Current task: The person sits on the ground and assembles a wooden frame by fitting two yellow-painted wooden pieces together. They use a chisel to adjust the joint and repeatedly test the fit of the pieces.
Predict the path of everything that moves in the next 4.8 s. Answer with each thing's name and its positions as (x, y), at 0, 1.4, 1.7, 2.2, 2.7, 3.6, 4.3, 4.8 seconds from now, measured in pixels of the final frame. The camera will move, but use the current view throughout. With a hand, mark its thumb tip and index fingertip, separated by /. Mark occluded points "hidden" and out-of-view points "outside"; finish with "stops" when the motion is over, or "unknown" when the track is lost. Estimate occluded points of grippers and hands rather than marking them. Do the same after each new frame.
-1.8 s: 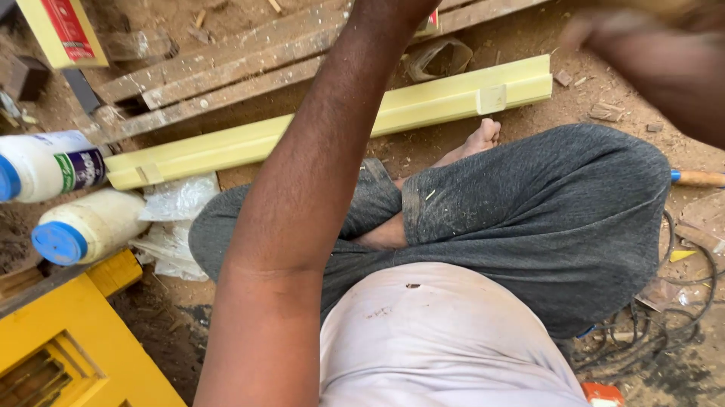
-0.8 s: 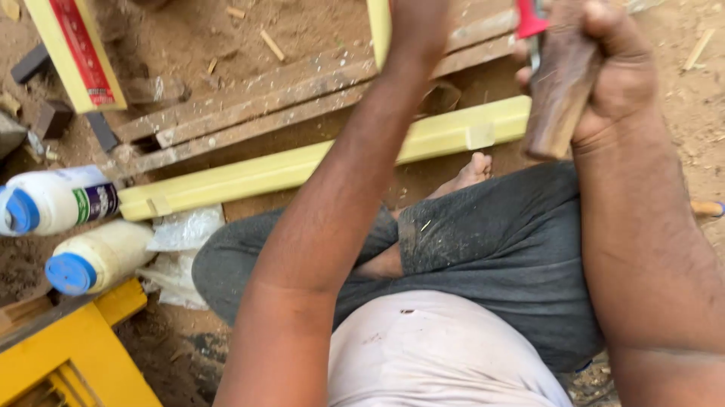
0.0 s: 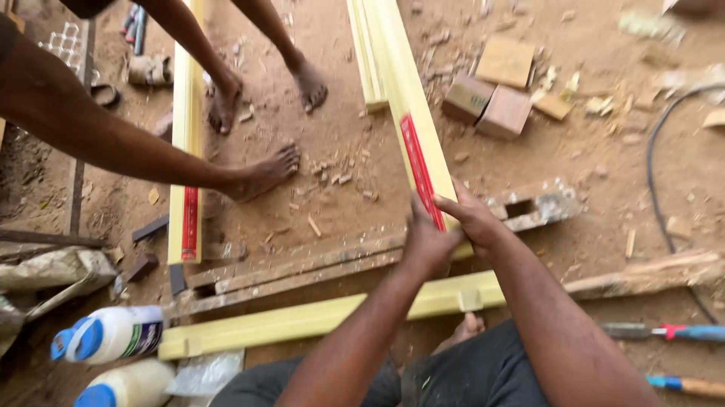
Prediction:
yellow notched wooden rail: (334, 317) (334, 317) (334, 317) (334, 317) (334, 317) (342, 300) (338, 301) (366, 238)
yellow wooden beam with red label: (397, 68) (404, 75) (414, 80) (434, 79) (451, 110) (479, 140) (476, 172) (476, 172)
left hand: (465, 228)/(430, 194) (507, 264)/(442, 228) (512, 275)/(447, 233) (508, 286)/(450, 233) (478, 195)/(439, 151) (347, 323)/(347, 279) (352, 311)/(363, 268) (349, 255)/(362, 222)
right hand: (432, 201)/(432, 174) (405, 172)/(449, 120) (432, 173)/(452, 133) (441, 167)/(464, 123) (480, 178)/(482, 161) (477, 209)/(504, 148) (525, 247)/(533, 237) (528, 210)/(544, 196)

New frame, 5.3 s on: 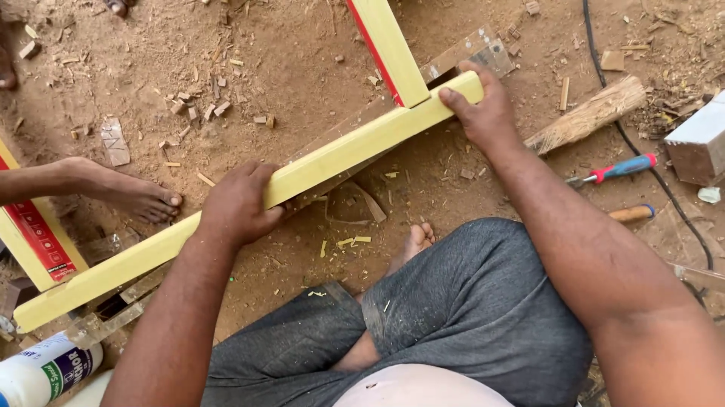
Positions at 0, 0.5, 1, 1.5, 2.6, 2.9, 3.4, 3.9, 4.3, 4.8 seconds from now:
yellow notched wooden rail: (272, 190) (268, 203) (242, 243) (247, 217) (196, 235) (194, 233) (209, 219) (248, 181) (263, 167) (290, 168)
yellow wooden beam with red label: (385, 45) (385, 45) (385, 45) (385, 45) (375, 12) (381, 19) (377, 32) (371, 43) (382, 62) (392, 92)
left hand: (276, 209)/(273, 168) (279, 217)/(257, 171) (382, 285)/(356, 244) (335, 201)/(303, 163) outside/(375, 19) outside/(385, 27) outside/(371, 30) outside/(369, 34) outside/(371, 30) (363, 54)/(336, 49)
right hand: (443, 93)/(463, 66) (434, 91)/(448, 62) (482, 122)/(500, 102) (425, 169)/(484, 110) (427, 135)/(461, 90) (424, 139)/(454, 92) (426, 152)/(459, 104) (419, 137)/(452, 82) (411, 130)/(449, 69) (407, 126)/(448, 60)

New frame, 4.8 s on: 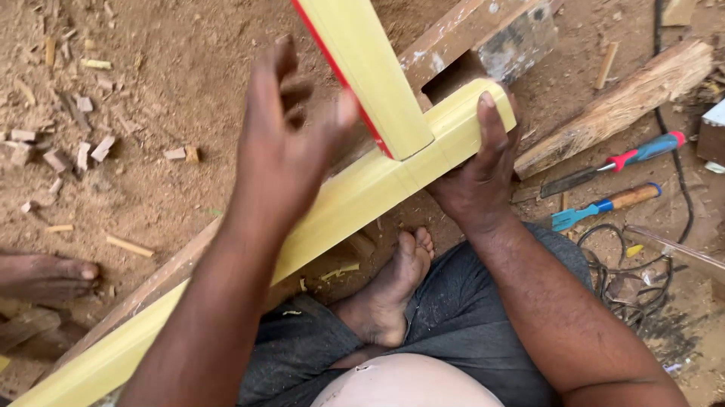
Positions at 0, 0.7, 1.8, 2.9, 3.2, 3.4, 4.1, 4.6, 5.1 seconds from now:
yellow notched wooden rail: (278, 251) (265, 277) (247, 271) (244, 287) (245, 286) (243, 289) (242, 287) stops
chisel with red and blue handle: (615, 164) (615, 164) (590, 156) (486, 282) (482, 280) (482, 275) (490, 269) (489, 264) (494, 270)
left hand: (353, 109)/(282, 55) (293, 274)/(286, 242) (316, 261)/(306, 255) (319, 272)/(303, 238) (315, 263)/(301, 242) (314, 264)/(300, 245) (314, 263)/(302, 237) stops
right hand: (407, 148)/(484, 105) (495, 156)/(493, 92) (608, 166)/(612, 146) (499, 343)/(504, 302) (495, 343)/(498, 303) (495, 337)/(497, 296) (505, 330)/(505, 288) stops

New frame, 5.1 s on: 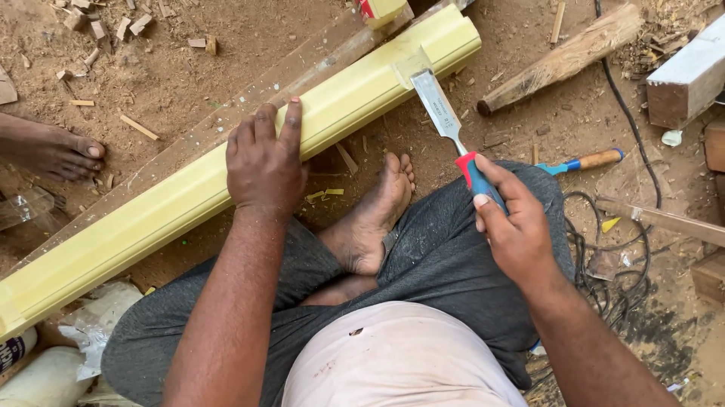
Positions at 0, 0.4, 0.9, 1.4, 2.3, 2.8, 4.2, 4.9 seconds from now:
yellow notched wooden rail: (229, 175) (225, 173) (224, 174) (222, 174) (220, 171) (215, 169) (218, 167) (223, 177)
chisel with red and blue handle: (464, 156) (490, 145) (460, 165) (456, 164) (447, 154) (451, 146) (464, 132) (457, 122)
left hand: (301, 160)/(291, 96) (300, 160)/(290, 94) (301, 160)/(287, 95) (288, 146)/(283, 93) (299, 147)/(289, 87) (299, 146)/(287, 81) (299, 152)/(287, 87) (301, 156)/(286, 90)
right hand: (476, 197)/(475, 157) (500, 198)/(506, 151) (471, 214)/(474, 175) (464, 212)/(469, 172) (455, 202)/(459, 163) (460, 193)/(463, 151) (482, 172)/(478, 138) (476, 166)/(472, 126)

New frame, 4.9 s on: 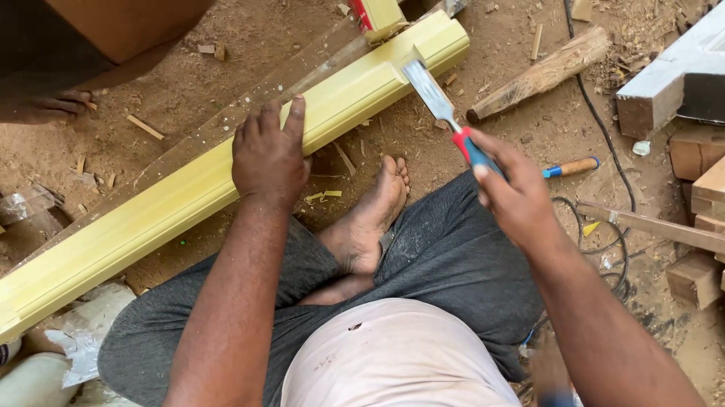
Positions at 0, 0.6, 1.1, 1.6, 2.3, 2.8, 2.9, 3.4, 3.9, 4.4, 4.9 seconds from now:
yellow notched wooden rail: (229, 177) (231, 174) (229, 176) (229, 175) (230, 172) (229, 176) (230, 172) (225, 186) (218, 144) (221, 142) (229, 141)
chisel with red and blue handle: (458, 129) (456, 123) (447, 112) (457, 124) (451, 115) (460, 128) (450, 109) (570, 114) (519, 124) stops
left hand: (305, 161)/(295, 97) (305, 159)/(296, 97) (302, 155)/(297, 93) (304, 159)/(296, 97) (304, 159)/(296, 98) (304, 159)/(294, 93) (305, 160)/(295, 95) (308, 159)/(299, 97) (227, 163)/(193, 139) (232, 163)/(191, 133) (373, 95)/(349, 21)
right hand: (474, 169)/(470, 134) (476, 163)/(469, 129) (466, 153)/(459, 118) (481, 162)/(471, 128) (469, 153)/(462, 119) (477, 166)/(470, 130) (470, 150)/(464, 116) (545, 139)/(567, 110) (442, 32)/outside (430, 28)/outside (445, 29)/outside

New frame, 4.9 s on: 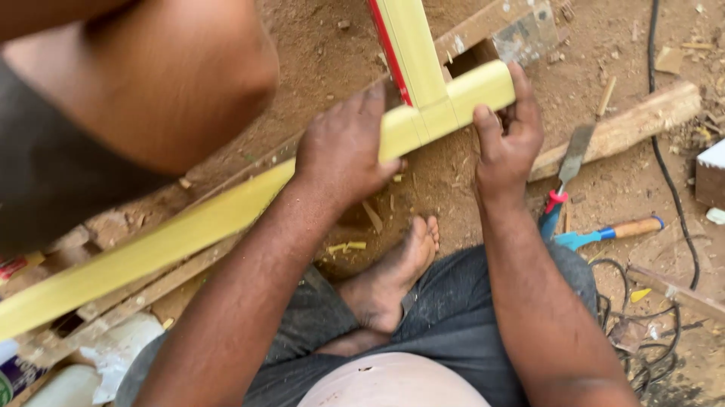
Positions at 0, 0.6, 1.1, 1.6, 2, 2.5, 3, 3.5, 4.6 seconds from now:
yellow notched wooden rail: (244, 213) (287, 194) (407, 155) (413, 156) (406, 149) (382, 180) (241, 220) (233, 213) (227, 223)
yellow wooden beam with red label: (406, 45) (406, 45) (406, 45) (406, 45) (406, 45) (415, 53) (414, 51) (413, 71) (414, 72)
left hand: (396, 166)/(376, 90) (405, 177)/(395, 116) (408, 183)/(387, 134) (401, 182)/(391, 134) (428, 171)/(382, 103) (434, 77)/(393, 79) (436, 83)/(393, 66) (433, 89)/(396, 83) (429, 87)/(391, 84)
right hand: (480, 107)/(508, 67) (506, 84)/(503, 67) (488, 72)/(486, 51) (493, 61)/(504, 63) (494, 52)/(503, 65) (515, 44)/(515, 68) (530, 56)/(519, 80) (548, 68)/(520, 82) (547, 71)/(518, 84)

